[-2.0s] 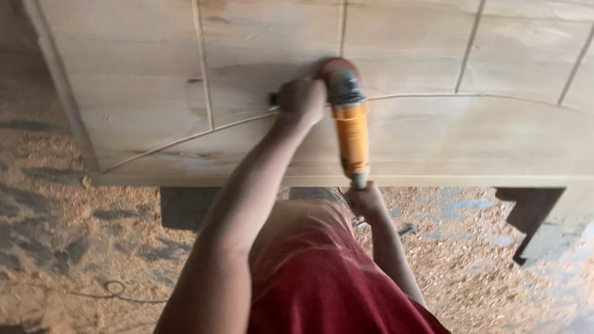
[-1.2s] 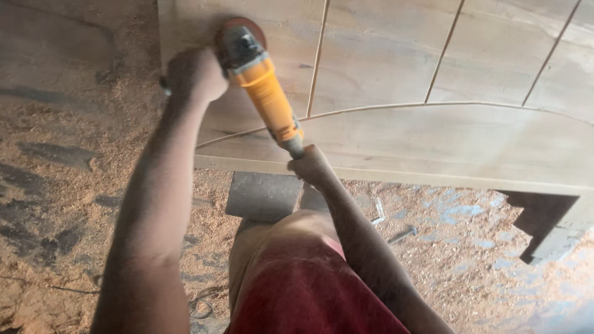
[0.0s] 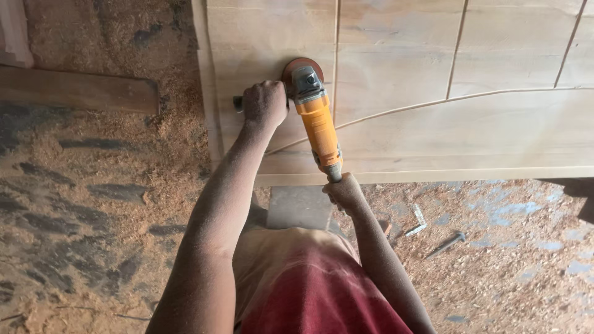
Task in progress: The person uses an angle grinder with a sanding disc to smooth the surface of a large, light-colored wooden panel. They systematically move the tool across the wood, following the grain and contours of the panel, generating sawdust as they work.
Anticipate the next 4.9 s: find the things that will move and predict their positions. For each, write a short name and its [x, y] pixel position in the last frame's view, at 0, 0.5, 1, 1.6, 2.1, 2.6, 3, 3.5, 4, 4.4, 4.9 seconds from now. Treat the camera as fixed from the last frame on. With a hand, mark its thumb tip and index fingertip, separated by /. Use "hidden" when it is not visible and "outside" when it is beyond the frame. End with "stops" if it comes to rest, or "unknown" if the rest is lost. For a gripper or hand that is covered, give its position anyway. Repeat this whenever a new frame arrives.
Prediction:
orange angle grinder with sanding disc: [316, 117] [281, 114] [270, 112] [297, 98] [350, 99] [329, 94] [281, 92] [243, 86] [303, 84] [330, 75] [286, 77]
black grinder side handle: [260, 100] [224, 93] [213, 90] [242, 76] [301, 71] [278, 69] [227, 75] [187, 75] [249, 60] [278, 45] [230, 54]
left hand: [277, 101]/[277, 100] [244, 89]/[239, 91] [223, 92]/[220, 87] [245, 73]/[246, 80] [307, 67]/[307, 71] [281, 69]/[281, 69] [231, 75]/[229, 77] [198, 76]/[192, 77] [254, 58]/[252, 64] [282, 47]/[283, 48] [234, 52]/[234, 58]
right hand: [325, 190]/[330, 194] [290, 188]/[293, 193] [282, 188]/[286, 188] [305, 176]/[309, 177] [342, 175]/[346, 176] [326, 172]/[332, 176] [293, 169]/[299, 171] [269, 164]/[276, 166] [307, 164]/[311, 166] [326, 155]/[331, 159] [293, 157]/[297, 161]

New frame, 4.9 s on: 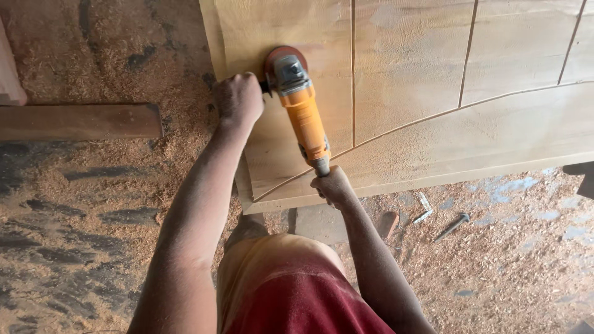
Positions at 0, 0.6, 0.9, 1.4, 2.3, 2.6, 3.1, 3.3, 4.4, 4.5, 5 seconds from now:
orange angle grinder with sanding disc: [302, 109] [269, 123] [308, 142] [318, 137] [369, 121] [309, 107] [341, 110] [388, 124] [355, 161] [348, 161] [324, 161]
black grinder side handle: [245, 91] [215, 118] [254, 130] [264, 125] [322, 95] [256, 96] [289, 96] [341, 100] [310, 148] [302, 148] [277, 158]
left hand: [248, 88]/[249, 95] [226, 114]/[221, 121] [261, 125]/[258, 131] [268, 121]/[268, 128] [324, 91]/[323, 95] [264, 98]/[260, 105] [298, 93]/[293, 101] [348, 95]/[346, 101] [314, 147]/[315, 151] [304, 146]/[304, 154] [286, 158]/[283, 163]
right hand: [314, 184]/[318, 188] [305, 195]/[308, 194] [323, 212]/[326, 207] [332, 205]/[337, 206] [363, 192]/[368, 192] [331, 184]/[333, 183] [355, 186]/[358, 185] [385, 197]/[387, 195] [361, 224]/[364, 221] [356, 225]/[358, 220] [349, 224]/[349, 219]

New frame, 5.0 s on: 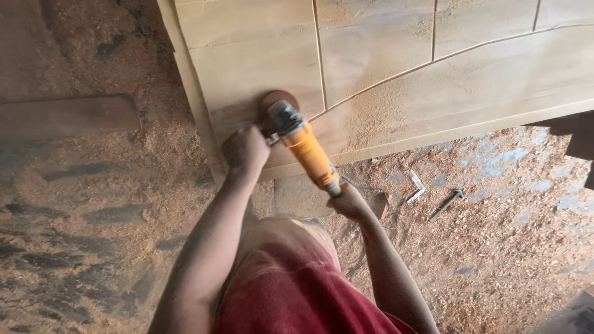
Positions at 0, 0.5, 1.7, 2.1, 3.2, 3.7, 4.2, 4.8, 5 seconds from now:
orange angle grinder with sanding disc: [301, 141] [325, 139] [333, 131] [336, 121] [357, 121] [361, 133] [358, 141] [361, 134] [365, 129]
black grinder side handle: [251, 140] [273, 134] [283, 129] [284, 116] [304, 108] [314, 116] [314, 127] [314, 119] [315, 117]
left hand: [261, 140]/[258, 144] [278, 131]/[278, 139] [296, 125]/[288, 127] [294, 117]/[288, 115] [317, 108]/[311, 108] [331, 111]/[319, 121] [325, 116]/[319, 127] [333, 114]/[323, 117] [334, 116]/[323, 120]
right hand: [331, 205]/[332, 201] [346, 206]/[347, 199] [357, 192]/[362, 185] [355, 183]/[360, 174] [363, 189]/[369, 173] [360, 196]/[367, 178] [364, 191]/[369, 180] [366, 182]/[372, 174] [372, 180]/[376, 171]

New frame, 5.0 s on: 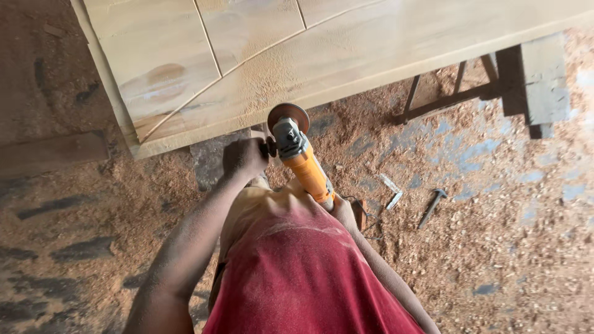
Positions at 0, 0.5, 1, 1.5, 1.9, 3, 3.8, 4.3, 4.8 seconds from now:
orange angle grinder with sanding disc: [300, 158] [308, 160] [293, 157] [294, 154] [292, 157] [345, 166] [458, 180] [479, 171] [466, 175]
black grinder side handle: [252, 150] [260, 152] [245, 156] [243, 151] [240, 155] [298, 139] [460, 136] [489, 123] [456, 134]
left hand: [268, 148]/[262, 153] [267, 158]/[264, 160] [243, 157]/[238, 158] [241, 160]/[229, 146] [240, 143]/[231, 154] [278, 129]/[278, 132] [458, 124]/[443, 127] [493, 112]/[476, 116] [452, 124]/[445, 127]
right hand: [316, 203]/[323, 197] [324, 203]/[332, 195] [311, 200]/[320, 191] [308, 200]/[316, 190] [304, 201]/[312, 192] [338, 224]/[341, 213] [412, 222]/[412, 214] [430, 212]/[431, 213] [434, 217]/[434, 218]

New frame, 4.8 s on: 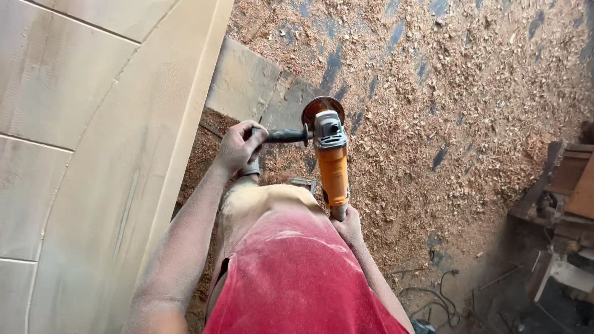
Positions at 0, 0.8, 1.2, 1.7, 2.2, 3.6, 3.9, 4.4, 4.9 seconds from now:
orange angle grinder with sanding disc: [330, 156] [327, 156] [331, 157] [327, 159] [334, 161] [332, 163] [338, 161] [345, 156] [337, 145]
black grinder side handle: [280, 135] [278, 134] [281, 133] [278, 137] [286, 137] [286, 143] [284, 137] [283, 111] [268, 102]
left hand: [265, 133]/[262, 135] [267, 139]/[261, 130] [259, 130]/[261, 126] [267, 141]/[262, 136] [268, 133]/[267, 136] [272, 142]/[269, 145] [273, 130]/[272, 141] [287, 124]/[271, 113] [274, 123]/[253, 96]
right hand: [330, 217]/[332, 213] [329, 215]/[332, 208] [333, 220]/[336, 214] [324, 217]/[330, 208] [327, 217]/[331, 213] [330, 216]/[335, 212] [332, 214]/[336, 210] [345, 217]/[344, 210] [337, 210]/[338, 203]

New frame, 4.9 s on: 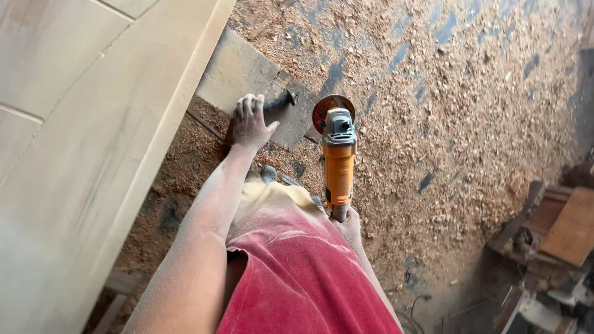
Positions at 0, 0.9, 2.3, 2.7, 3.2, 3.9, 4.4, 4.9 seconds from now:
orange angle grinder with sanding disc: [339, 154] [229, 228] outside outside outside outside outside outside
black grinder side handle: [277, 102] outside stops
left hand: [278, 124]/[261, 94] outside/[206, 321] outside outside outside outside outside outside
right hand: [331, 219]/[333, 211] [270, 317]/[249, 298] outside outside outside outside outside outside

